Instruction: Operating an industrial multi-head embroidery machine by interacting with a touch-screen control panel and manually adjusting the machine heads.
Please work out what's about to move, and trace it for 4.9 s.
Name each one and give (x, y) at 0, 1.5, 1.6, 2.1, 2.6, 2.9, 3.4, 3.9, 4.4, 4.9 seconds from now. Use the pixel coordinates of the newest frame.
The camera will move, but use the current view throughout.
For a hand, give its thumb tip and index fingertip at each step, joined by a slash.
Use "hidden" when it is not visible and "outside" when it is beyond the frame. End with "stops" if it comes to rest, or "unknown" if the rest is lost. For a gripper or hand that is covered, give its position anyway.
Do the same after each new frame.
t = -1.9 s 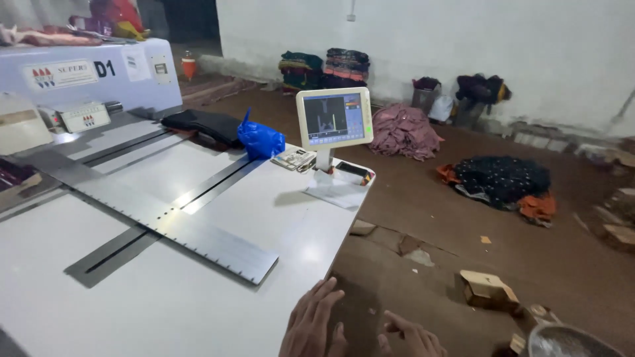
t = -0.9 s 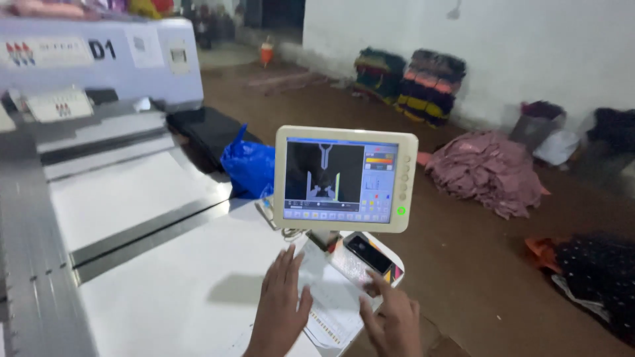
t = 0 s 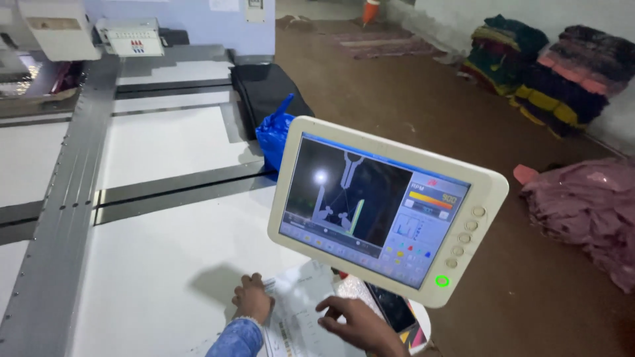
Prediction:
printed paper worksheet: (301, 312) (264, 317) (262, 310) (233, 289) (235, 297) (221, 286) (187, 268) (192, 269) (203, 272) (229, 264)
left hand: (267, 299)/(260, 284) (228, 313)/(242, 315) (225, 300)/(233, 301) (202, 287)/(207, 284) (203, 308)/(209, 308) (187, 307)/(193, 301) (159, 295)/(160, 296) (161, 293)/(165, 288) (172, 291)/(177, 284) (194, 306)/(203, 296)
right hand: (321, 322)/(318, 315) (303, 290)/(309, 284) (316, 285)/(320, 297) (348, 299)/(371, 269) (273, 301)/(276, 306) (266, 292)/(268, 289) (285, 278)/(295, 248) (277, 269)/(288, 239) (259, 273)/(258, 279) (266, 286)/(268, 302)

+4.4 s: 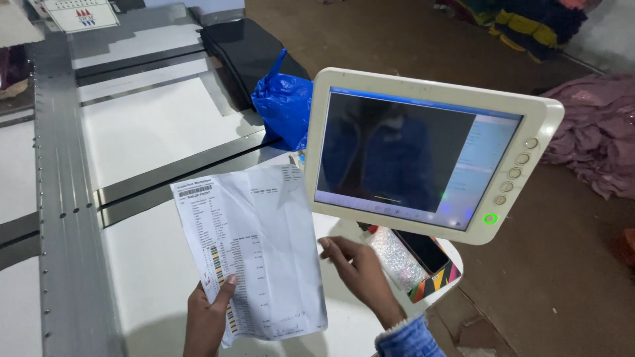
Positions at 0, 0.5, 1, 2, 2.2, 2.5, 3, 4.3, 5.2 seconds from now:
printed paper worksheet: (253, 253) (279, 241) (250, 238) (273, 243) (274, 245) (282, 245) stops
left hand: (234, 277)/(232, 269) (266, 288)/(267, 276) (240, 284)/(239, 274) (258, 286)/(258, 274) (261, 288)/(260, 276) (268, 289)/(267, 276) (274, 289)/(274, 274) (261, 273)/(262, 259) (263, 277)/(263, 259)
right hand: (323, 243)/(318, 249) (330, 254)/(335, 269) (353, 240)/(358, 208) (320, 255)/(321, 267) (322, 256)/(327, 271) (329, 260)/(336, 273) (336, 258)/(335, 263) (335, 250)/(331, 250) (339, 246)/(333, 240)

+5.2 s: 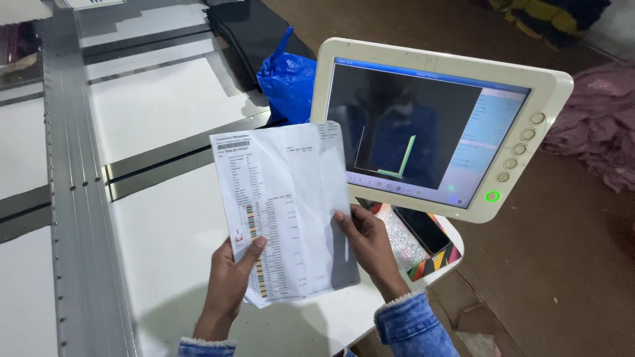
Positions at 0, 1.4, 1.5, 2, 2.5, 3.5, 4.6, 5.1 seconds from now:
printed paper worksheet: (286, 212) (273, 211) (274, 210) (274, 211) (276, 212) (278, 214) (278, 215) (260, 208)
left hand: (263, 240)/(263, 226) (253, 237)/(253, 230) (254, 237)/(254, 230) (254, 238)/(254, 229) (255, 240)/(255, 231) (257, 239)/(257, 228) (256, 239)/(257, 231) (244, 237)/(244, 230)
right hand: (337, 213)/(332, 209) (328, 221)/(325, 218) (328, 221)/(324, 220) (329, 222)/(324, 221) (332, 223)/(326, 221) (332, 223)/(327, 222) (331, 225)/(326, 225) (365, 213)/(372, 188)

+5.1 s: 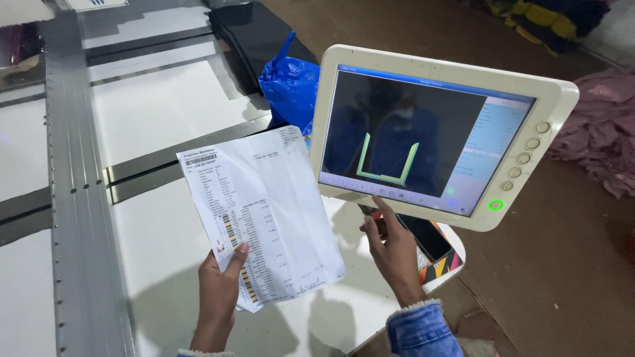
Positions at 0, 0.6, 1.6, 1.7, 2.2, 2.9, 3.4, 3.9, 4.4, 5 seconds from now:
right hand: (369, 221)/(376, 196) (345, 227)/(339, 225) (331, 236)/(324, 238) stops

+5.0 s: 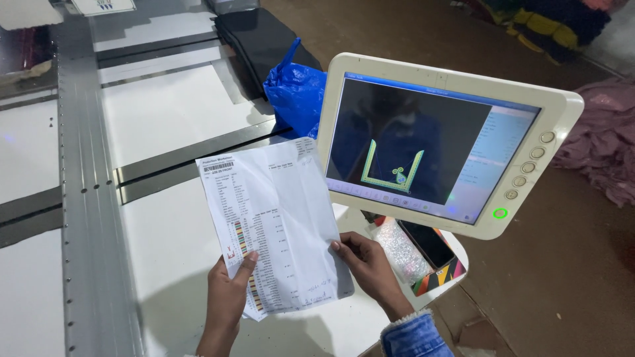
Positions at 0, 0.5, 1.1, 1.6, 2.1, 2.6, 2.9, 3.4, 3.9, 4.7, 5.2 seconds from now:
printed paper worksheet: (276, 227) (276, 228) (277, 227) (277, 228) (278, 228) (277, 227) (277, 227) (278, 227) (280, 227) (249, 225) (258, 228)
left hand: (254, 253)/(255, 246) (255, 252)/(255, 246) (256, 252)/(257, 246) (256, 252)/(257, 246) (256, 253)/(257, 245) (255, 251)/(257, 244) (256, 252)/(258, 245) (257, 251)/(258, 244) (259, 253)/(259, 244) (222, 246)/(224, 238) (232, 247)/(233, 238)
right hand: (335, 243)/(328, 246) (334, 243)/(327, 245) (333, 242)/(328, 244) (333, 243)/(328, 245) (334, 242)/(328, 244) (332, 242)/(327, 245) (332, 241)/(327, 244) (334, 242)/(329, 244) (338, 242)/(332, 242) (367, 230)/(371, 199) (361, 225)/(364, 201)

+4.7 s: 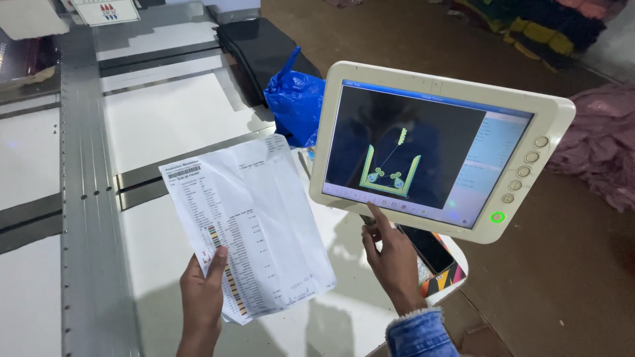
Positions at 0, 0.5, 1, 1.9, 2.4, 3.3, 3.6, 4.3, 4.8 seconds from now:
printed paper worksheet: (250, 228) (258, 231) (283, 235) (266, 225) (268, 224) (289, 230) (272, 227) stops
left hand: (223, 249)/(225, 241) (232, 250)/(234, 241) (255, 250)/(257, 243) (250, 253)/(245, 243) (254, 254)/(249, 242) (269, 260)/(265, 245) (259, 256)/(255, 246) (249, 257)/(244, 246) (251, 256)/(246, 245)
right hand: (366, 233)/(370, 203) (360, 228)/(363, 204) (341, 242)/(336, 245) (367, 229)/(374, 202) (355, 231)/(367, 196) (341, 235)/(336, 235) (348, 237)/(344, 224) (360, 238)/(367, 199) (338, 237)/(327, 256)

